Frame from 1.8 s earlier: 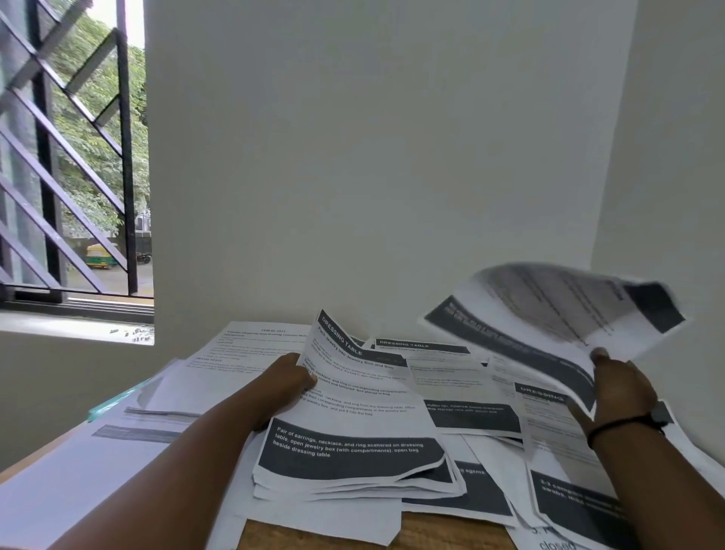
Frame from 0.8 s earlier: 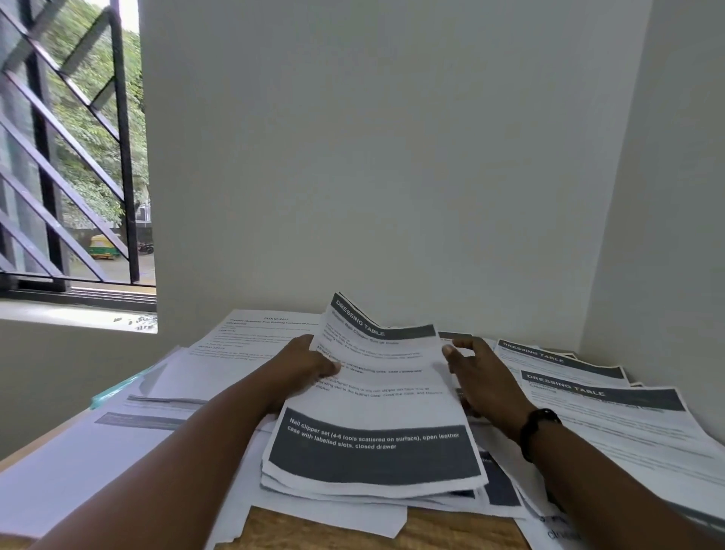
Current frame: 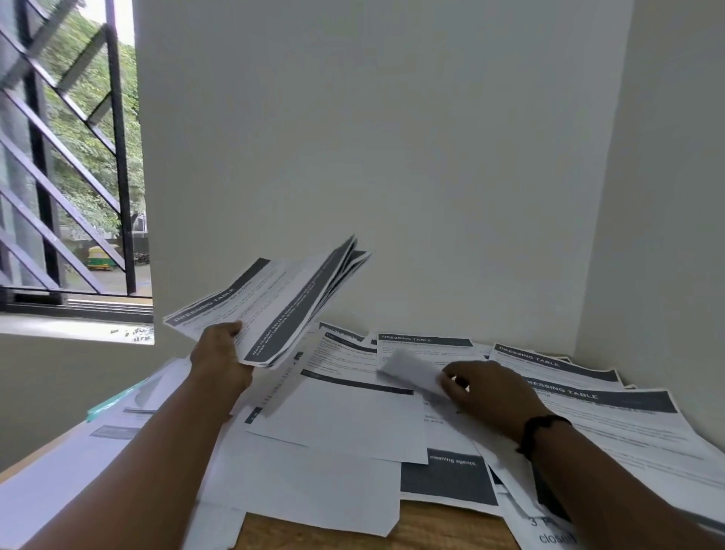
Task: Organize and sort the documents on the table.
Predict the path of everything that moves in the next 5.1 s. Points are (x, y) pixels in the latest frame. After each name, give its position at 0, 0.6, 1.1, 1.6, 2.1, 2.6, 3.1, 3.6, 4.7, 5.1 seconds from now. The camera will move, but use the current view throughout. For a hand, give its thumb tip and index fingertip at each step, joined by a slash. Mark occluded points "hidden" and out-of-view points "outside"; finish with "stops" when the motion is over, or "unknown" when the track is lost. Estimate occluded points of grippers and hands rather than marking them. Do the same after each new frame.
stack of Dressing Table sheets: (278, 304) (365, 408) (352, 408) (371, 401) (379, 426) (362, 421) (389, 417) (392, 417) (379, 430) (361, 436)
Dressing Table nail clipper sheet: (275, 304) (365, 402) hidden hidden hidden hidden hidden hidden hidden hidden
Dressing Table eyebrow pencil sheet: (428, 367) (432, 332) (352, 391) (371, 392) (378, 418) (362, 412) hidden hidden hidden hidden
Dressing Table compact powder sheet: (629, 448) (629, 448) (629, 448) (629, 448) (696, 496) (525, 426) (398, 413) (382, 410) (383, 425) (350, 437)
Dressing Table bottle label sheet: (549, 371) (549, 371) (549, 371) (549, 371) (549, 371) (549, 371) (549, 371) (549, 371) (561, 409) (412, 387)
left hand: (250, 323)/(245, 323) (319, 375)/(318, 369) (326, 361)/(325, 368) (321, 364)/(324, 352) (333, 390)/(339, 373) (337, 391)/(343, 375) (352, 352)/(358, 358) (330, 385)/(335, 378) (340, 388)/(344, 373) (338, 375)/(342, 378)
right hand: (443, 372)/(449, 380) (414, 368)/(395, 358) (361, 427)/(339, 428) (465, 406)/(488, 395) (541, 457)/(549, 459) (423, 391)/(415, 388) (329, 420)/(331, 410) (289, 411)/(302, 417) (491, 373)/(514, 400) (382, 408)/(384, 409)

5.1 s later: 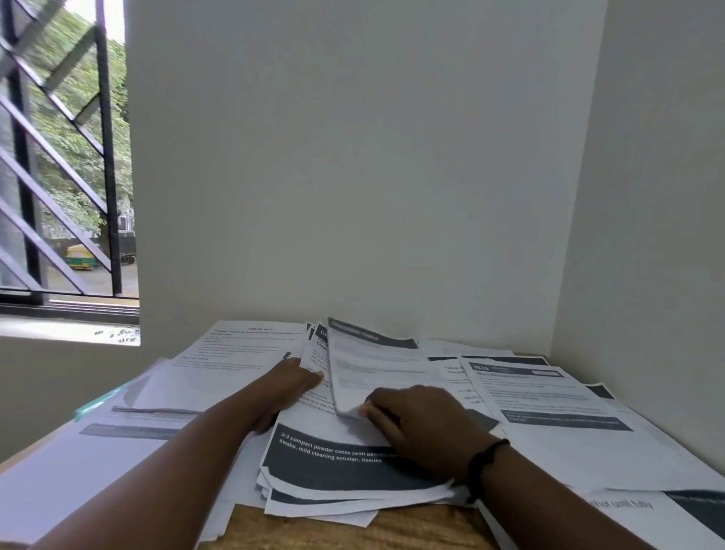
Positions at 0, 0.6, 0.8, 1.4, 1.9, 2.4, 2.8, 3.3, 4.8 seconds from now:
stack of Dressing Table sheets: (346, 431) (349, 428) (357, 424) (367, 343) (392, 289) (392, 320) (439, 304) (515, 296) (442, 344)
Dressing Table bottle label sheet: (391, 380) (361, 400) (359, 412) (368, 343) (393, 290) (392, 320) (438, 304) (515, 296) (441, 344)
sheet with two thin dark bars: hidden hidden hidden hidden hidden hidden (361, 435) (350, 399) hidden
left hand: (324, 374)/(328, 376) (326, 384)/(333, 372) (323, 366)/(327, 356) (310, 300)/(321, 296) (351, 325)/(347, 307) (358, 340)/(357, 329) (394, 363)/(390, 344) (339, 391)/(297, 362) (311, 356)/(290, 345)
right hand: (365, 403)/(368, 404) (325, 449)/(333, 448) (355, 390)/(366, 410) (426, 354)/(427, 338) (433, 340)/(448, 317) (436, 353)/(438, 339) (459, 341)/(461, 336) (510, 335)/(505, 348) (471, 353)/(478, 354)

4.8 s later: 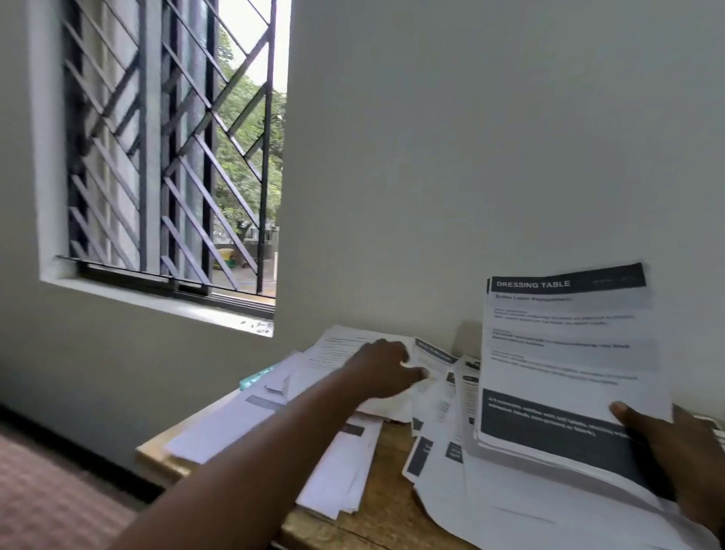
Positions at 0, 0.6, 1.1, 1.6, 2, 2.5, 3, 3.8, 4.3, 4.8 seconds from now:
stack of Dressing Table sheets: (572, 380) hidden hidden hidden (417, 453) (364, 365) (253, 328) (275, 374) (293, 374) (364, 394)
Dressing Table bottle label sheet: (572, 380) hidden hidden hidden (417, 454) (363, 366) (253, 324) (275, 373) (293, 374) (364, 394)
stack of plain text sheets: (346, 363) hidden hidden hidden hidden hidden (378, 346) stops

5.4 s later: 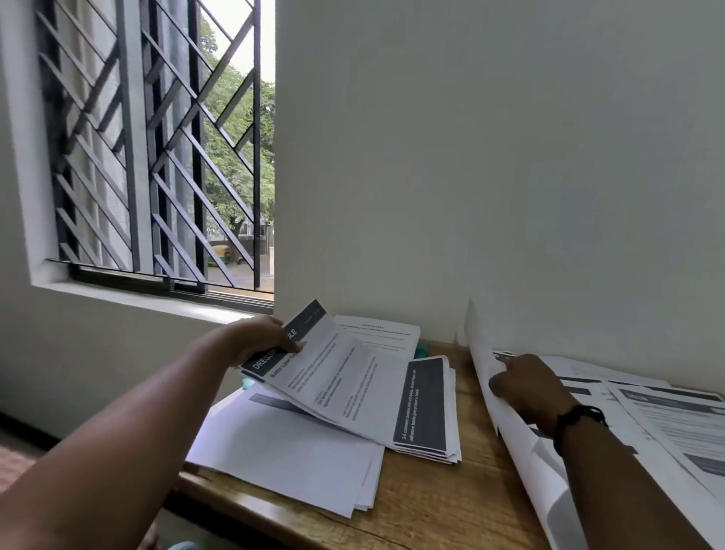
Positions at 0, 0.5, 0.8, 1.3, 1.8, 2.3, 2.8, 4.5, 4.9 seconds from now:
stack of Dressing Table sheets: (357, 388) (344, 394) (314, 375) stops
Dressing Table bottle label sheet: (357, 388) (344, 392) (314, 375) stops
printed sheet numbered 3639: (685, 442) (685, 442) (685, 442) (685, 442) outside outside (598, 406) (439, 399) (392, 421)
sheet with two thin dark bars: (572, 446) (572, 446) (572, 446) (572, 446) (572, 446) (572, 446) hidden outside (498, 433)
left hand: (299, 352)/(296, 348) (296, 349)/(275, 348) (396, 347)/(377, 361) (506, 370)/(487, 369) (614, 460)/(578, 434) (604, 380)/(586, 404) (488, 340)/(491, 330) (391, 355)/(393, 351) (407, 341)/(414, 357)
right hand: (503, 389)/(509, 391) (503, 392)/(513, 386) (445, 374)/(467, 404) (669, 371)/(675, 386) outside outside (598, 367)/(590, 415) (681, 378)/(661, 381) (542, 399)/(541, 383)

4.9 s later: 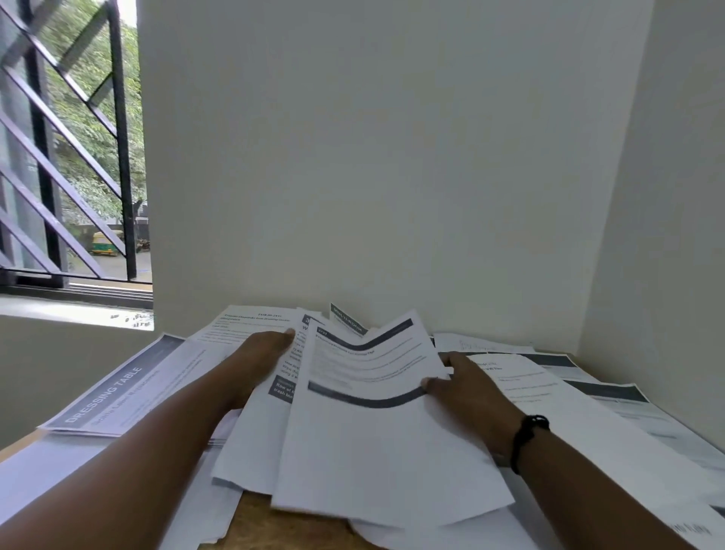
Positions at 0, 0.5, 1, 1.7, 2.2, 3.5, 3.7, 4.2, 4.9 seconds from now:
printed sheet numbered 3639: (261, 425) (241, 449) hidden hidden hidden hidden hidden hidden hidden
sheet with two thin dark bars: (379, 420) (359, 409) (318, 391) (325, 393) (252, 437) hidden hidden hidden hidden
printed sheet numbered 2748: (476, 531) (476, 531) (462, 449) (542, 350) (364, 425) (342, 414) (320, 426) (300, 438) hidden
plain white task sheet: (578, 425) (578, 425) (578, 425) (578, 425) (578, 425) (469, 416) (428, 405) (403, 419) (367, 410)
left hand: (295, 331)/(304, 348) (306, 355)/(307, 350) (264, 340)/(265, 342) (278, 352)/(285, 345) (316, 354)/(322, 359) (300, 365)/(299, 324) (311, 360)/(324, 361) (316, 354)/(323, 352) (324, 364)/(310, 336)
right hand: (425, 378)/(426, 362) (420, 359)/(434, 350) (464, 430)/(509, 389) (536, 344)/(538, 356) (420, 387)/(419, 358) (415, 353)/(427, 378) (368, 385)/(373, 403) (422, 369)/(437, 345) (438, 381)/(448, 394)

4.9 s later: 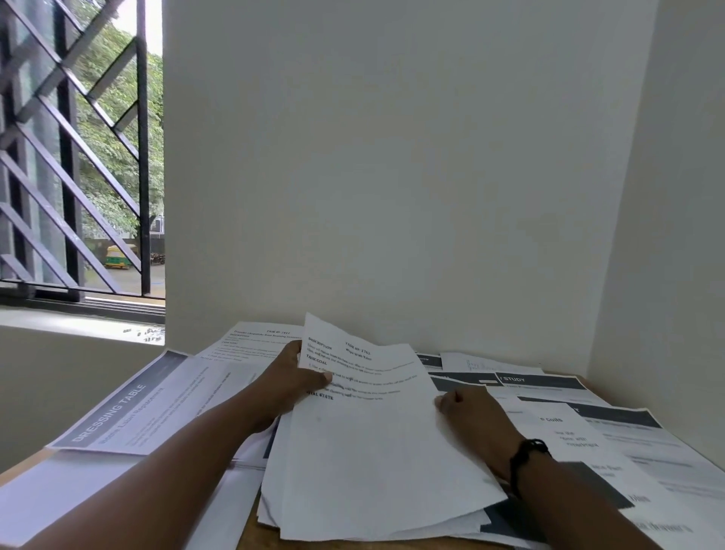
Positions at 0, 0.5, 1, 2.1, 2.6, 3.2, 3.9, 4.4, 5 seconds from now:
plain white task sheet: (374, 431) (352, 425) (351, 430) hidden hidden hidden hidden hidden hidden
printed sheet numbered 2754: hidden (472, 457) (489, 394) (366, 443) (364, 443) (361, 454) hidden hidden hidden
printed sheet numbered 1610: hidden hidden (505, 501) (505, 501) (486, 437) (449, 359) (372, 438) (402, 375) (462, 363)
left hand: (331, 382)/(318, 354) (306, 382)/(308, 351) (306, 385)/(312, 370) (318, 393)/(325, 371) (319, 383)/(314, 341) (317, 353)/(319, 376) (316, 383)/(326, 369) (358, 309)/(337, 281) (415, 355)/(393, 337)
right hand: (444, 401)/(455, 416) (453, 438)/(489, 419) (535, 374)/(537, 382) (449, 405)/(485, 395) (529, 426)/(542, 425) (502, 383)/(508, 391) (429, 410)/(430, 412) (447, 360)/(440, 351) (507, 392)/(502, 383)

